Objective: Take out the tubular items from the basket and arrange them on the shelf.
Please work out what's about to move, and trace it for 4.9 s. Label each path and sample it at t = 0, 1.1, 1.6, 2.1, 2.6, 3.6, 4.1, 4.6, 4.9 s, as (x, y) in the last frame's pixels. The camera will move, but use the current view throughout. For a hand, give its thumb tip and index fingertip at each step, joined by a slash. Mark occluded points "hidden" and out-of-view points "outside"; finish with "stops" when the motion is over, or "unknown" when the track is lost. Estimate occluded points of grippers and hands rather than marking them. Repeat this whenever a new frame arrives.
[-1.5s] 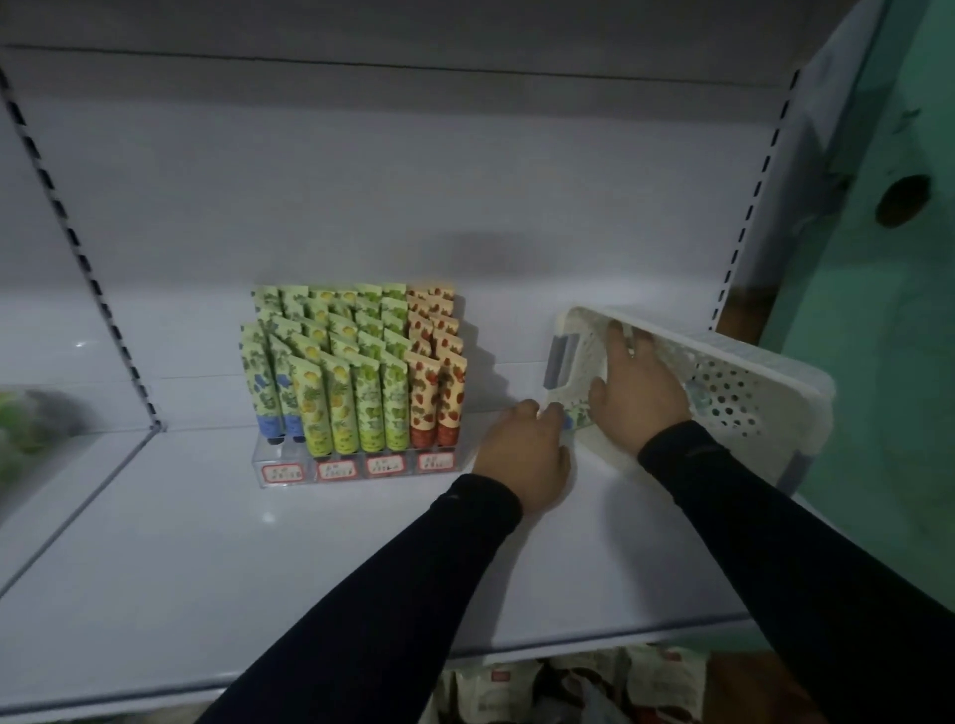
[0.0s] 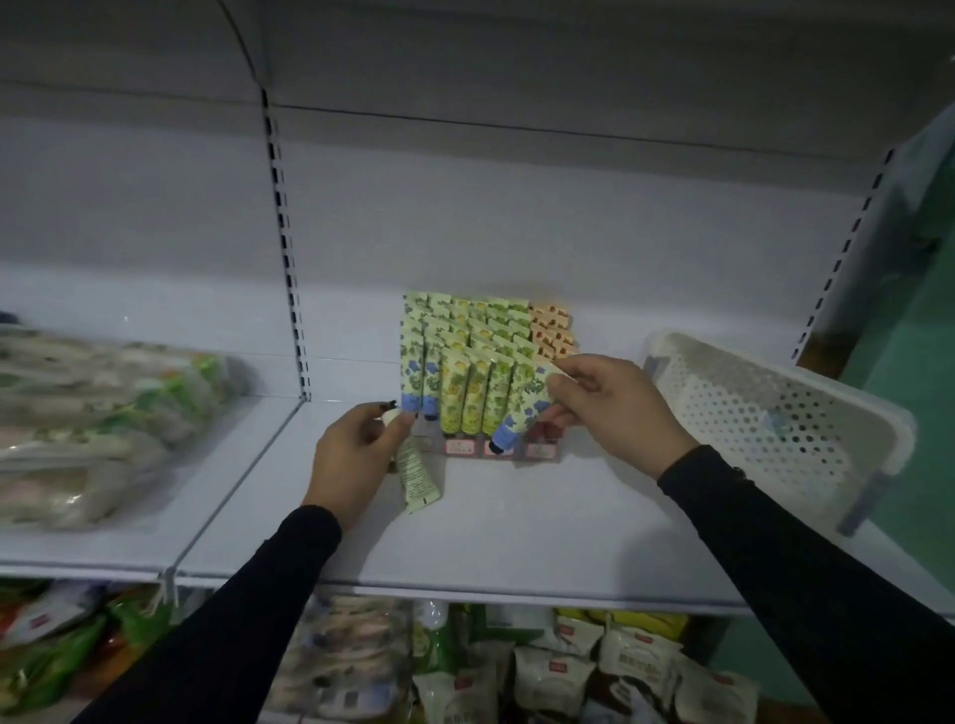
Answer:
pale green tube with blueberry print and blue end: (524, 405) (396, 381) (411, 391) stops
pale green tube with blueberry print and blue end: (412, 467) (383, 466) (383, 466) (384, 467) (385, 469) (394, 460) (415, 406) (398, 426) (379, 402)
left hand: (405, 412)/(398, 408) (376, 412)/(376, 417) (376, 412)/(379, 417) (376, 413)/(378, 418) (377, 414)/(379, 420) (373, 409)/(374, 408) (381, 411)/(382, 395) (407, 399)/(413, 393) (374, 368)/(376, 371)
right hand: (549, 377)/(545, 370) (420, 339)/(426, 357) (429, 343)/(433, 363) (431, 344)/(440, 369) (430, 348)/(441, 364) (421, 359)/(437, 382) (447, 400)/(448, 393) (409, 381)/(406, 380) (446, 346)/(447, 344)

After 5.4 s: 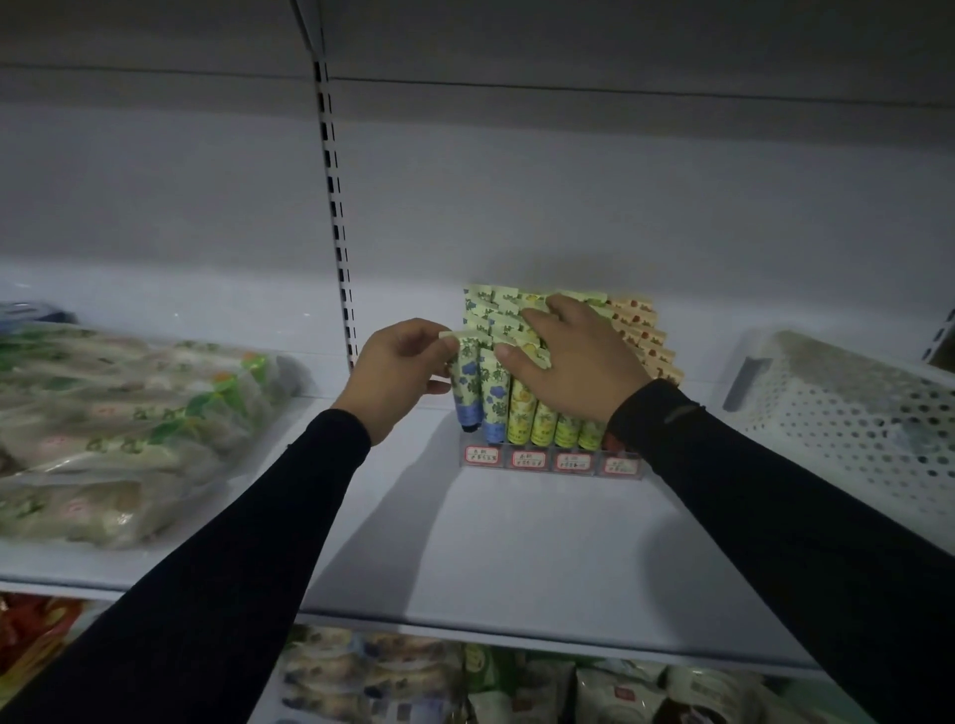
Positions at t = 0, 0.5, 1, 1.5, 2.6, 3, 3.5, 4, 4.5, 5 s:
pale green tube with blueberry print and blue end: (467, 381) (474, 393) (476, 395) (476, 398) (478, 401) (478, 398) (476, 399) (488, 408) stops
left hand: (451, 340)/(457, 348) (471, 346)/(470, 335) (488, 368)/(482, 336) (488, 374)/(480, 343) (483, 380)/(473, 340) (486, 381)/(469, 322) (484, 386)/(460, 326) (513, 339)/(493, 291) (568, 322)/(544, 288) (564, 332)/(544, 291)
right hand: (502, 344)/(525, 310) (511, 341)/(525, 306) (511, 343)/(525, 310) (511, 343)/(525, 310) (511, 343)/(524, 308) (510, 342)/(524, 307) (512, 330)/(530, 305) (612, 319)/(601, 318) (616, 295)/(613, 305) (613, 304)/(628, 326)

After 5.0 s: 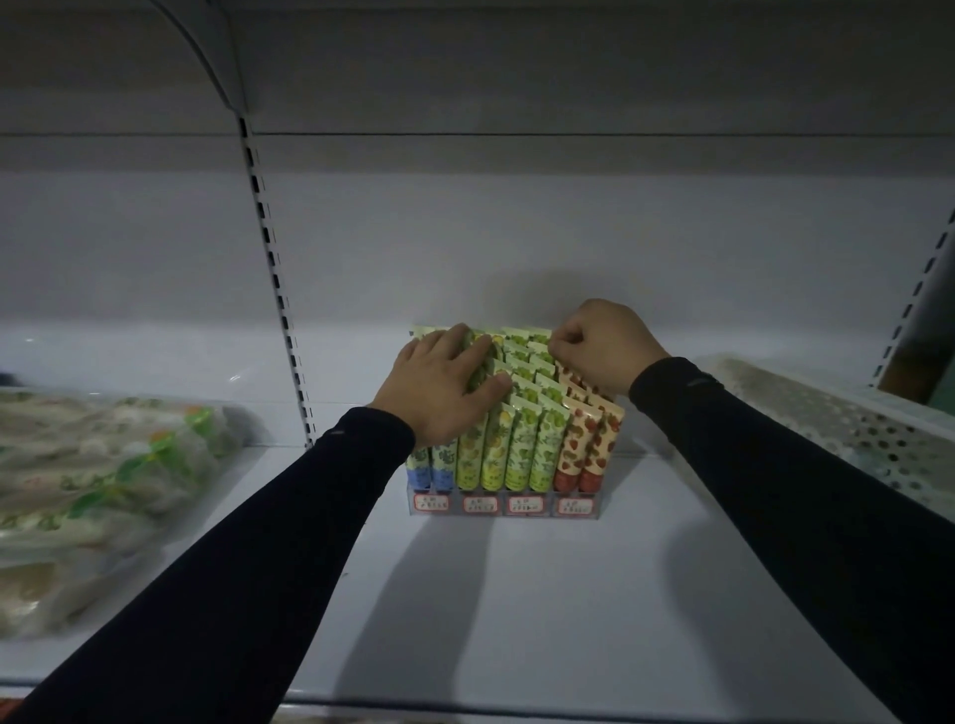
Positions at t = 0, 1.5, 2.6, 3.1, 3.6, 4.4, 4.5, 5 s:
left hand: (505, 373)/(488, 330) (543, 395)/(524, 347) (394, 401)/(393, 390) (421, 454)/(412, 443) (420, 459)/(410, 452) (431, 489)/(415, 496) (430, 488)/(414, 496) (431, 489)/(416, 487)
right hand: (557, 340)/(574, 361) (578, 348)/(601, 387) (442, 392)/(447, 394) (430, 390)/(453, 419) (430, 390)/(455, 414) (429, 394)/(451, 409) (429, 393)/(451, 409) (417, 377)/(450, 396)

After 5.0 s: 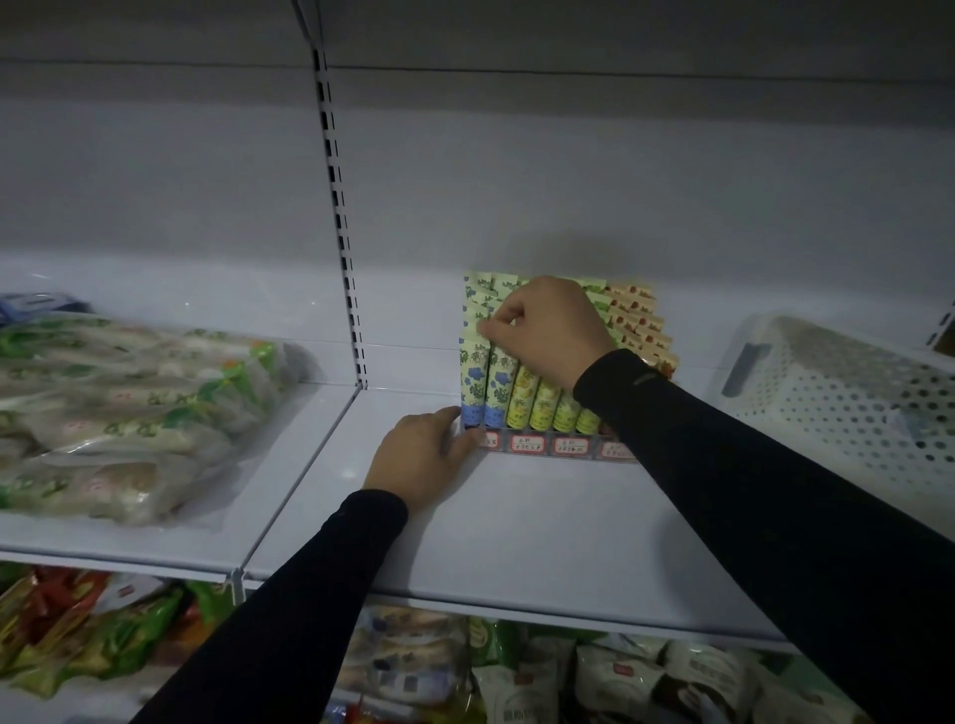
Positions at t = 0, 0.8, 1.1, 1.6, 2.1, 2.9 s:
left hand: (485, 424)/(465, 425) (469, 412)/(467, 407) (469, 413)/(465, 404) (472, 420)/(455, 393) (495, 434)/(466, 439) (493, 433)/(466, 437)
right hand: (480, 316)/(509, 337) (511, 335)/(539, 355) (508, 335)/(540, 356) (537, 316)/(555, 346) (533, 341)/(562, 371) (530, 330)/(553, 358)

